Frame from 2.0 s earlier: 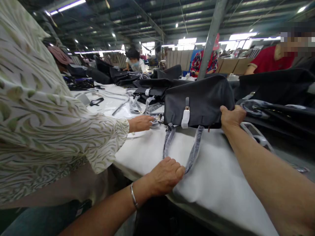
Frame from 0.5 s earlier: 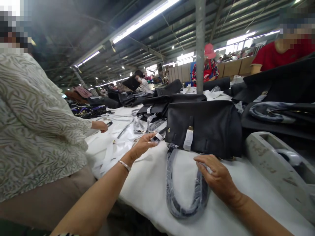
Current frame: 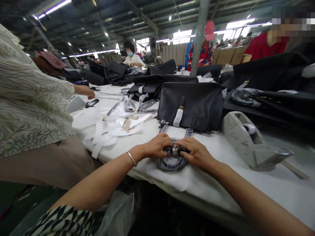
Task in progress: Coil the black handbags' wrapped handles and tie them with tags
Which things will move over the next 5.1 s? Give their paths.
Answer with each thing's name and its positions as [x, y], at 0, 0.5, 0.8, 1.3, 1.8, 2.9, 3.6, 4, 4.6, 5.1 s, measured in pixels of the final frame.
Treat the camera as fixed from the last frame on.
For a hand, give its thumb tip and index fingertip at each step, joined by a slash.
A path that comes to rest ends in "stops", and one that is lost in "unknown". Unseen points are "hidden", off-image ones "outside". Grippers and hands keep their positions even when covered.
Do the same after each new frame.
coiled wrapped strap with metal clasps: [175, 149] [174, 152] [174, 154] [172, 155] [172, 154] [167, 157] [174, 162] [181, 164] [176, 162] [179, 161]
left hand: [166, 153]/[173, 151] [170, 157]/[171, 153] [167, 158]/[171, 155] [168, 168]/[170, 159] [167, 168]/[166, 162] [166, 162]/[164, 158] [171, 174]/[169, 163] [178, 176]/[175, 165] stops
right hand: [182, 151]/[174, 145] [177, 150]/[174, 148] [177, 146]/[175, 146] [176, 141]/[174, 141] [190, 147]/[179, 143] [177, 172]/[174, 163] [186, 166]/[185, 168] [197, 170]/[192, 168] [196, 117]/[204, 118] [176, 134]/[175, 134]

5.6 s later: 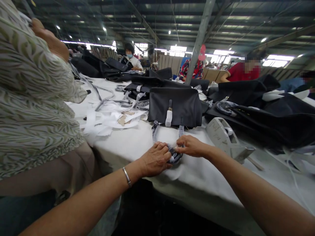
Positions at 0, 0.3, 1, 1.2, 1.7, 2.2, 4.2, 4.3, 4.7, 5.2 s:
left hand: [171, 167]/[169, 157] [171, 168]/[169, 157] [170, 166]/[169, 157] [171, 166]/[169, 156] [170, 167]/[171, 156] [168, 164]/[168, 155] [173, 162]/[169, 159] [174, 161]/[171, 159] [172, 162]/[171, 159] [173, 157]/[168, 162]
right hand: [176, 150]/[181, 151] [174, 147]/[177, 146] [171, 146]/[175, 145] [174, 146]/[172, 141] [174, 161]/[171, 154] [175, 163]/[171, 153] [189, 147]/[184, 146] [191, 148]/[184, 146] [191, 158]/[186, 156] [188, 164]/[180, 156]

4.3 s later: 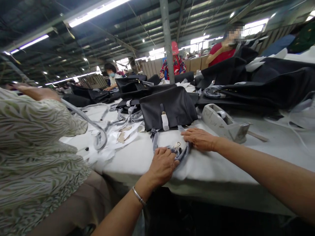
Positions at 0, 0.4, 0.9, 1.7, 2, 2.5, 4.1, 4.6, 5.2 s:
coiled wrapped strap with metal clasps: [175, 151] [176, 153] [176, 157] [177, 156] [177, 156] [179, 156] [174, 151] [175, 150] [177, 149]
right hand: [191, 143]/[185, 144] [193, 153]/[188, 153] [192, 160]/[181, 155] [188, 160]/[184, 161] [190, 158]/[186, 160] [193, 158]/[191, 158] [185, 165]/[188, 157] unknown

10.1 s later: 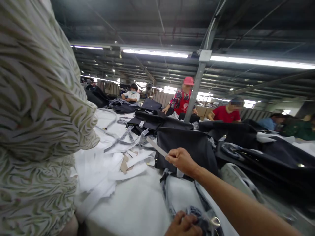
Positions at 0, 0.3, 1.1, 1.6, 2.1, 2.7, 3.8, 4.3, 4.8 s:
coiled wrapped strap with metal clasps: [201, 221] [206, 233] [205, 227] stops
tan paper tag strip: [157, 148] [179, 175] hidden hidden hidden hidden outside outside outside
tan paper tag strip: hidden hidden hidden hidden hidden hidden hidden outside [139, 158]
left hand: outside outside/[214, 225] unknown
right hand: [166, 156]/[169, 163] [241, 229]/[233, 231] unknown

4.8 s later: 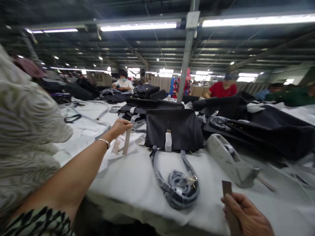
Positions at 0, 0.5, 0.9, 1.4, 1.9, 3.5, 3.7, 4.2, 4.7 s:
coiled wrapped strap with metal clasps: [181, 183] [187, 186] [183, 182] [184, 165] [186, 166] [185, 166] [193, 171] [195, 177] [188, 182]
tan paper tag strip: [216, 213] [234, 217] outside [201, 204] [203, 216] [204, 213] [207, 216] [208, 223] [208, 223]
left hand: [135, 124]/[131, 126] [187, 205]/[186, 187] [181, 205]/[181, 193] [188, 180]/[180, 175] [189, 180]/[182, 175] [190, 180]/[186, 170] [190, 184]/[188, 177] [189, 188]/[191, 186] [196, 206]/[192, 183]

